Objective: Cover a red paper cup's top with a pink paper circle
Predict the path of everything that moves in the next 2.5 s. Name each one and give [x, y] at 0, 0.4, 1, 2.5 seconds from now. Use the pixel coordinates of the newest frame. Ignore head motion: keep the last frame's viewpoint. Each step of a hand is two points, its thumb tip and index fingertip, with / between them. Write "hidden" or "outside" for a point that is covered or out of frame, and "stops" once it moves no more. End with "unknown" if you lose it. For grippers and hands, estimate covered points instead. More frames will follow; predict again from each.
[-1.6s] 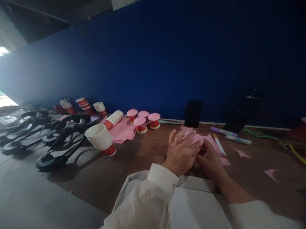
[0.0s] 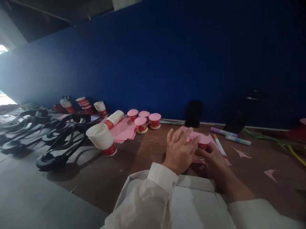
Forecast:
red paper cup with pink circle top: [201, 144] [201, 144] [199, 143] [192, 147]
left hand: [196, 146]/[200, 138] [193, 143]/[196, 134] [190, 141]/[192, 134] [188, 145]/[190, 138]
right hand: [194, 148]/[195, 142] [193, 146]/[194, 138] [191, 147]/[194, 138] [200, 140]/[200, 136]

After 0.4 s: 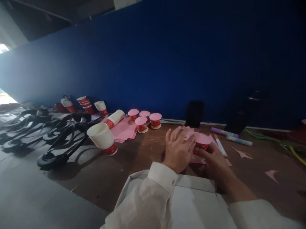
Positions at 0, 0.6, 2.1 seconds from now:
red paper cup with pink circle top: [202, 144] [200, 143] [193, 148]
left hand: [194, 143]/[197, 134] [191, 141]/[193, 134] [189, 145]/[190, 138]
right hand: [194, 146]/[194, 138] [191, 147]/[195, 139] [201, 140]/[201, 136]

